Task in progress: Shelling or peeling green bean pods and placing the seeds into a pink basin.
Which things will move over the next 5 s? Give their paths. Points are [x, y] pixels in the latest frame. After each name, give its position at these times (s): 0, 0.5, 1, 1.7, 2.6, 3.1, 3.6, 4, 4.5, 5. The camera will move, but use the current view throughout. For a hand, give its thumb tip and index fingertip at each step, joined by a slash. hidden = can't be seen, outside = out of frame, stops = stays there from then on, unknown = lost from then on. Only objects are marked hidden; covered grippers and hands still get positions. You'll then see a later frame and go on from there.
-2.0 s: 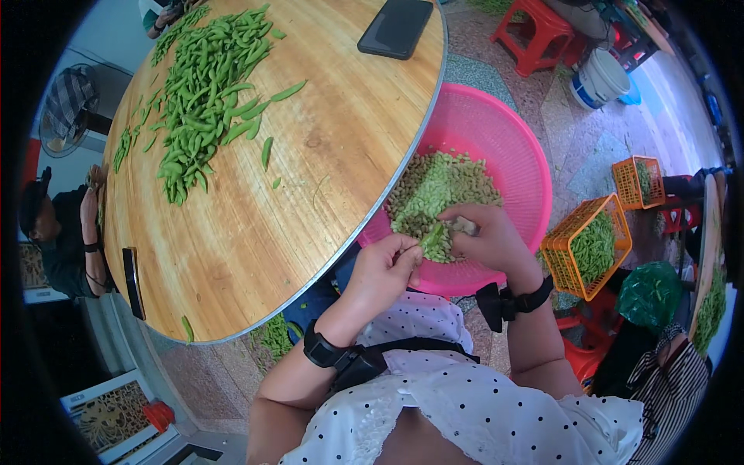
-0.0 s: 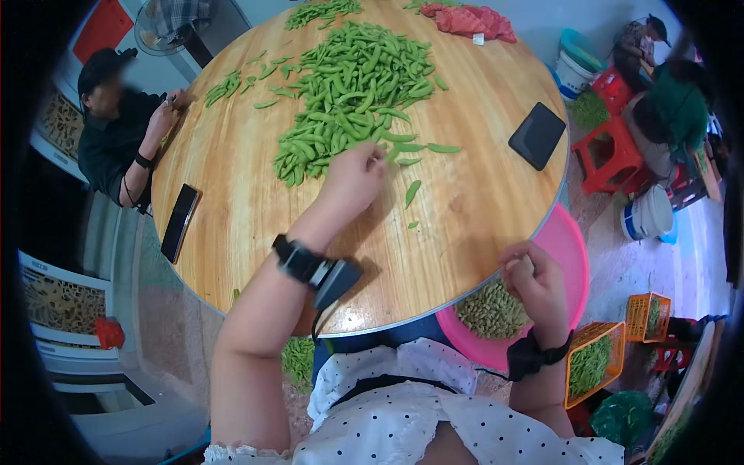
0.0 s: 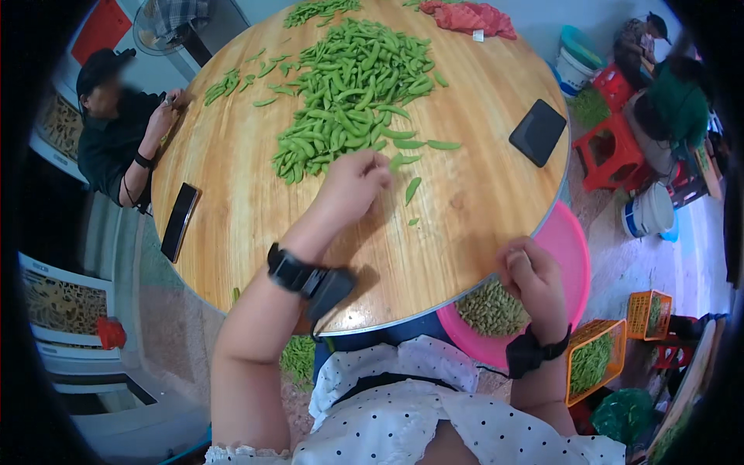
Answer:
green bean pod: [393, 164] [436, 266] [443, 275] [483, 308] hidden hidden hidden hidden hidden hidden
green bean pod: [398, 134] [398, 134] [398, 134] [398, 134] [398, 134] [408, 171] [422, 225] [424, 260] [426, 272] [429, 268]
left hand: [385, 175]/[389, 173] [431, 281]/[433, 270] [440, 287]/[438, 277] [468, 307]/[466, 315] [367, 362]/[363, 356] [401, 130]/[396, 127] [396, 222]/[407, 213] [419, 276]/[416, 264] [416, 288]/[416, 277] [422, 284]/[418, 277]
right hand: [505, 256]/[498, 260] [452, 266]/[440, 285] [453, 278]/[451, 297] [473, 318]/[484, 305] [519, 313]/[518, 307] [538, 273]/[540, 270] [463, 243]/[457, 249] [448, 258]/[438, 272] [443, 271]/[432, 289] [435, 270]/[434, 291]

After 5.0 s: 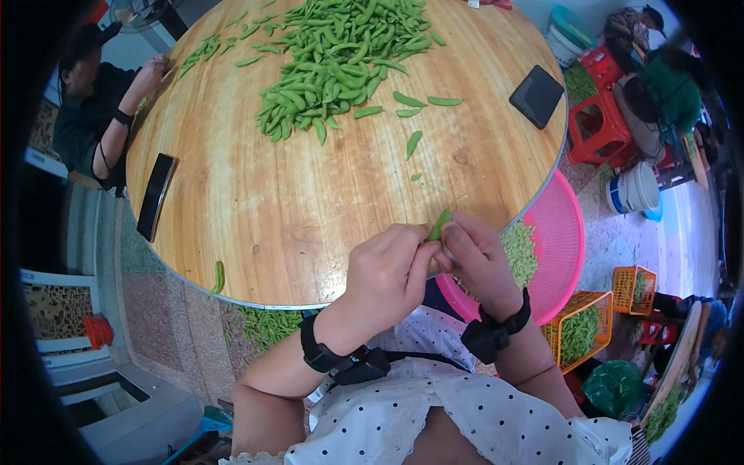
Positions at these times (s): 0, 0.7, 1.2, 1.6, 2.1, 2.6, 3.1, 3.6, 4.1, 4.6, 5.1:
green bean pod: [439, 226] [471, 251] [504, 269] [518, 267] [517, 266] [514, 270] [512, 263] [513, 276] hidden hidden hidden
green bean pod: [409, 100] [409, 100] [409, 100] [409, 100] [409, 100] [409, 100] [409, 100] [409, 100] [409, 100] [400, 98] [423, 197]
left hand: [432, 243]/[428, 235] [461, 247]/[455, 255] [496, 270]/[491, 272] [509, 263]/[508, 274] [509, 272]/[505, 267] [503, 263]/[501, 274] [506, 271]/[505, 276] [510, 276]/[509, 281] [479, 299]/[480, 295] [329, 346]/[330, 328] [418, 221]/[425, 204]
right hand: [446, 227]/[444, 251] [478, 258]/[486, 251] [517, 272]/[519, 265] [519, 271]/[520, 274] [522, 265]/[522, 266] [521, 272]/[521, 262] [515, 275]/[518, 269] [512, 285]/[515, 275] [535, 249]/[535, 245] [416, 102]/[419, 100] [434, 202]/[435, 201]

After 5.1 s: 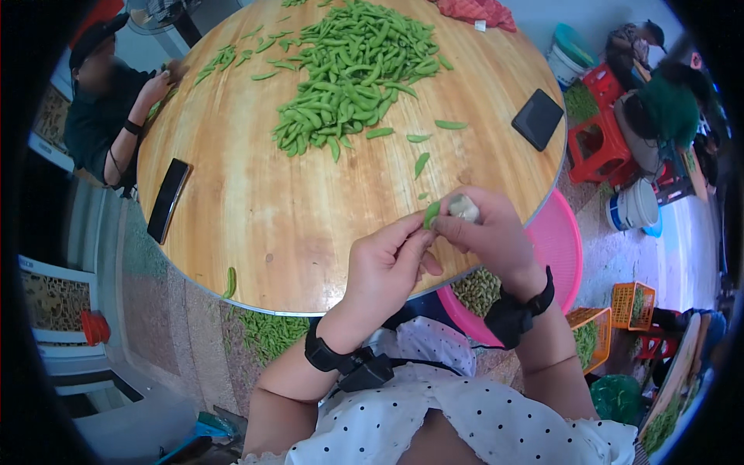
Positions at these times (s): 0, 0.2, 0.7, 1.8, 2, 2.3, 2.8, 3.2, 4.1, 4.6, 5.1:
green bean pod: [431, 214] [442, 236] [451, 253] [482, 291] [493, 298] [512, 305] [495, 306] [434, 293] hidden hidden hidden
green bean pod: [418, 137] [418, 137] [418, 137] [418, 137] [418, 137] [418, 137] [418, 137] [418, 137] [420, 138] [453, 209] [448, 258]
left hand: [426, 236]/[433, 220] [435, 255]/[438, 244] [442, 271]/[440, 258] [474, 287]/[470, 290] [484, 292]/[483, 292] [500, 307]/[505, 288] [482, 309]/[489, 301] [418, 295]/[422, 292] [406, 163]/[399, 148] [453, 209]/[454, 199] [446, 264]/[449, 252]
right hand: [442, 218]/[442, 218] [466, 245]/[458, 245] [464, 257]/[457, 276] [488, 294]/[489, 287] [503, 301]/[500, 292] [509, 312]/[515, 299] [496, 309]/[492, 301] [493, 293]/[490, 284] [528, 267]/[529, 261] [512, 246]/[494, 249] [477, 249]/[457, 260]

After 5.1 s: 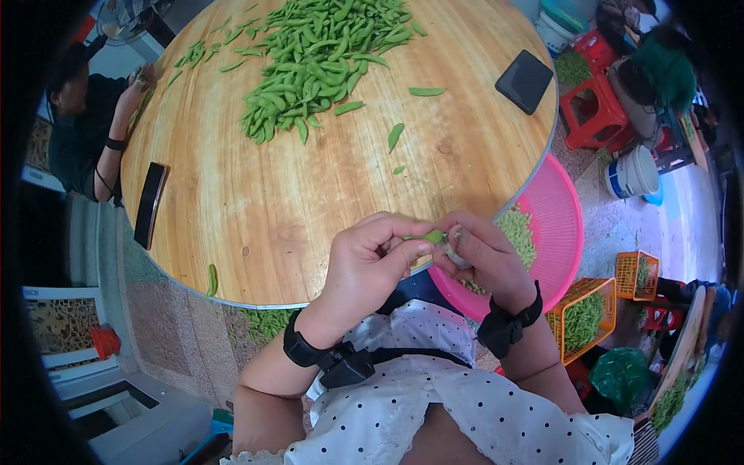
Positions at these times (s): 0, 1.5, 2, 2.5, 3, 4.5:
green bean pod: [428, 237] [396, 281] hidden hidden hidden hidden
long green bean pod: [427, 92] [427, 92] [427, 92] [466, 182] [451, 224] [461, 241]
left hand: [425, 245]/[428, 231] [401, 288]/[404, 273] [412, 101]/[404, 87] [467, 190]/[469, 182] [440, 235]/[445, 226] [448, 255]/[450, 253]
right hand: [457, 226]/[437, 240] [500, 253]/[499, 242] [532, 239]/[534, 235] [495, 207]/[486, 211] [485, 218]/[470, 227] [466, 255]/[467, 265]

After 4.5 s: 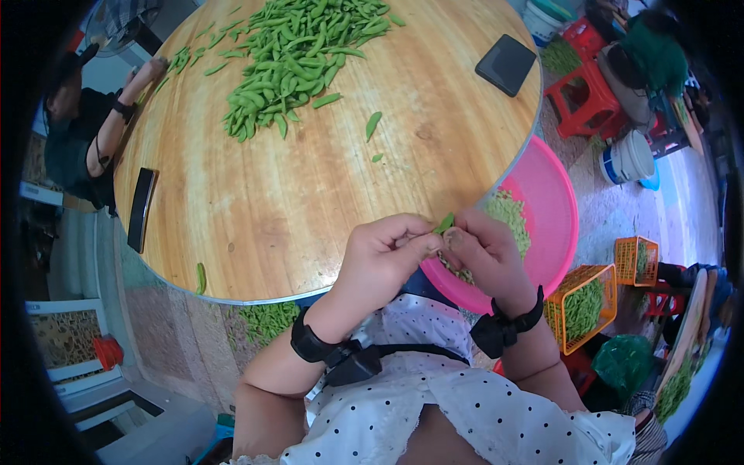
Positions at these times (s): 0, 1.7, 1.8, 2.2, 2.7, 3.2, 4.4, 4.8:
green bean pod: [327, 100] [327, 100] [327, 100] [369, 136] [442, 206] [426, 215] [449, 227] [483, 254]
left hand: [431, 241]/[433, 239] [324, 334]/[315, 327] [309, 338]/[298, 330] [346, 113]/[345, 115] [425, 196]/[420, 186] [416, 237]/[420, 226] [435, 220]/[444, 234] [465, 245]/[465, 254]
right hand: [449, 240]/[452, 251] [516, 255]/[512, 244] [520, 254]/[516, 242] [512, 229]/[512, 223] [463, 203]/[465, 208] [449, 218]/[436, 237] [456, 238]/[455, 252] [488, 256]/[494, 246]

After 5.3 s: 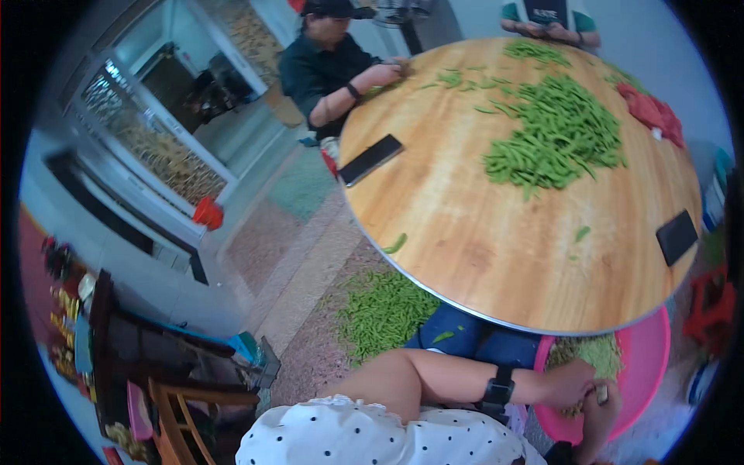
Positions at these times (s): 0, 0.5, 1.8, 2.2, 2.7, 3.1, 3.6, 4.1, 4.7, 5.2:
green bean pod: [526, 190] [526, 190] [526, 190] [526, 190] [531, 225] [535, 262] [538, 288] [539, 295] [573, 325] hidden
left hand: [586, 388]/[584, 386] [599, 382]/[604, 373] [457, 320]/[459, 320] [507, 216]/[506, 210] [524, 194]/[529, 191] [533, 254]/[541, 246] [529, 294]/[534, 287] [532, 298]/[532, 291] [566, 321]/[568, 320] [581, 342]/[587, 340]
right hand: [594, 396]/[597, 389] [605, 389]/[602, 384] [584, 370]/[586, 366] [611, 354]/[614, 350] [600, 329]/[603, 326] [568, 277]/[557, 282] [551, 283]/[535, 301] [549, 292]/[540, 311] [563, 331]/[568, 340] [590, 379]/[591, 371]

